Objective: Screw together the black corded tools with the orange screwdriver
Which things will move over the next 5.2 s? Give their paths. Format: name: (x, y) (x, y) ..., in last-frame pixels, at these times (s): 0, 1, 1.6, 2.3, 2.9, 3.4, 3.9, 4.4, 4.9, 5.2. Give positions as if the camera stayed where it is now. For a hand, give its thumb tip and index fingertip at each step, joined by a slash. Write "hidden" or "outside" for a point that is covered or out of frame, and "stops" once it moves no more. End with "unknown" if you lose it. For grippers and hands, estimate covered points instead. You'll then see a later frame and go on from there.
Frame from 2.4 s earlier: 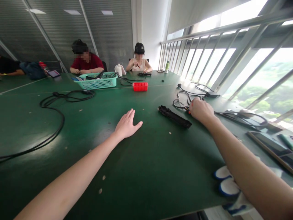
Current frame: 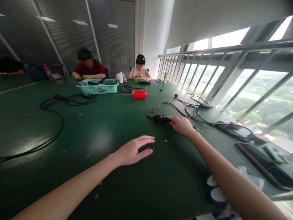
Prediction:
orange screwdriver: (174, 123) (158, 138) (157, 131) (155, 134) (153, 146) (156, 134) (152, 135) (152, 141) (151, 143) (150, 143)
black corded tool: (168, 120) (146, 128) (145, 130) (144, 129) (148, 128) (146, 132) (146, 132) (148, 128) (150, 131) (151, 131)
left hand: (150, 150)/(155, 141) (135, 135)/(137, 123) (139, 135)/(137, 126) (139, 134)/(137, 126) (137, 136)/(138, 126) (138, 139)/(141, 130) (139, 140)/(141, 131) (139, 137)/(139, 128) (137, 138)/(139, 131) (137, 138)/(140, 132)
right hand: (172, 123)/(167, 117) (151, 141)/(148, 139) (150, 129)/(148, 128) (147, 132)/(145, 130) (147, 151)/(149, 152) (150, 134)/(149, 132) (146, 134)/(145, 132) (144, 141)/(146, 140) (145, 142)/(145, 144) (145, 144)/(146, 144)

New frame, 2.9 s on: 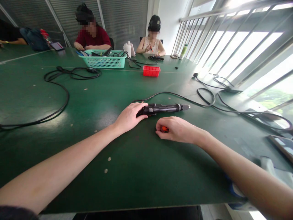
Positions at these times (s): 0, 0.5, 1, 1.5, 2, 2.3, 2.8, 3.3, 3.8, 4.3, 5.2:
orange screwdriver: (165, 129) (170, 116) (165, 116) (163, 123) (162, 126) (161, 125) (161, 128) (162, 123) (163, 123) (162, 115) (171, 110)
black corded tool: (161, 109) (158, 113) (158, 113) (161, 108) (163, 112) (164, 112) (163, 112) (161, 109) (163, 108) (158, 109) (155, 110)
left hand: (146, 116)/(148, 106) (148, 120)/(152, 111) (149, 121)/(152, 111) (148, 118)/(149, 108) (146, 118)/(149, 111) (146, 118)/(151, 113) (145, 118)/(149, 110) (146, 116)/(146, 107) (152, 119)/(154, 118) (145, 110)/(146, 109) (145, 113)/(143, 111)
right hand: (158, 134)/(160, 134) (163, 115)/(161, 113) (158, 115)/(156, 113) (155, 122)/(156, 121) (155, 124)/(155, 126) (156, 126)/(156, 126) (154, 126)/(152, 123) (157, 122)/(157, 122) (157, 120)/(156, 121) (163, 117)/(156, 116) (166, 116)/(175, 109)

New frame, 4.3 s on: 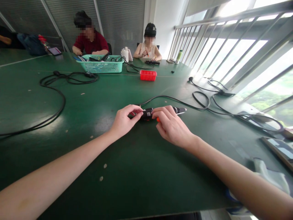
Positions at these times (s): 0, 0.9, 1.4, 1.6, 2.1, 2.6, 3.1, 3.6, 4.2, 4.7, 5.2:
orange screwdriver: (158, 120) (167, 115) (163, 116) (162, 116) (161, 118) (161, 117) (160, 118) (174, 112) (170, 115) (176, 110) (173, 109)
left hand: (142, 114)/(143, 113) (142, 117)/(141, 115) (141, 118)/(141, 116) (141, 119)/(141, 117) (142, 120)/(141, 117) (142, 120)/(141, 117) (141, 120)/(140, 117) (140, 120)/(140, 118) (140, 120)/(140, 118) (140, 121)/(141, 119) (140, 123)/(142, 117)
right hand: (159, 122)/(152, 120) (163, 121)/(170, 114) (159, 121)/(164, 113) (157, 121)/(162, 114) (158, 123)/(163, 115) (157, 123)/(160, 116) (156, 121)/(160, 115) (172, 112)/(178, 108) (166, 115)/(170, 112) (171, 111)/(180, 106) (169, 112)/(174, 105)

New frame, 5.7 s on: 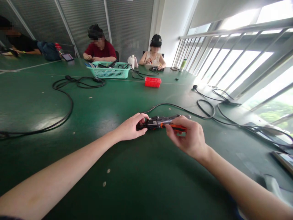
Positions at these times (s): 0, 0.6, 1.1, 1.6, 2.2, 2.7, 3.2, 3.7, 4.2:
orange screwdriver: (170, 126) (165, 126) (171, 124) (178, 118) (180, 118) (176, 119) (167, 128) (166, 128) (181, 122)
right hand: (167, 126)/(171, 126) (162, 129)/(167, 123) (169, 123)/(178, 118) (176, 116)/(184, 112) (176, 116)/(185, 110) (171, 121)/(176, 115) (163, 131)/(167, 130) (163, 131)/(167, 127) (178, 120)/(186, 117)

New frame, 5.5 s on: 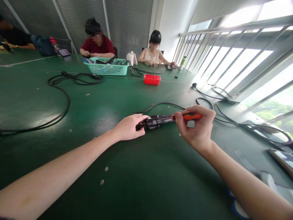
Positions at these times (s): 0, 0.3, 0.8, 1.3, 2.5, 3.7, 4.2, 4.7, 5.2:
orange screwdriver: (181, 117) (177, 118) (177, 116) (170, 120) (167, 124) (180, 119) (176, 117) stops
right hand: (175, 116)/(187, 110) (170, 117)/(179, 113) (176, 117)/(182, 110) (168, 123)/(175, 117) (162, 127)/(168, 119) (177, 117)/(183, 114) (172, 120)/(177, 110) (173, 117)/(180, 111) (173, 118)/(180, 112)

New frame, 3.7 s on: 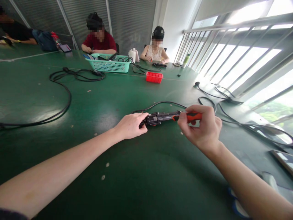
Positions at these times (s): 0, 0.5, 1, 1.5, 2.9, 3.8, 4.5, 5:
orange screwdriver: (182, 117) (178, 116) (178, 116) (179, 115) (164, 126) (178, 120) (182, 113) (178, 115)
right hand: (180, 115)/(186, 112) (174, 118)/(180, 109) (175, 115)/(183, 110) (175, 117)/(182, 111) (162, 131)/(165, 127) (176, 119)/(183, 116) (178, 115)/(187, 109) (175, 115)/(184, 107)

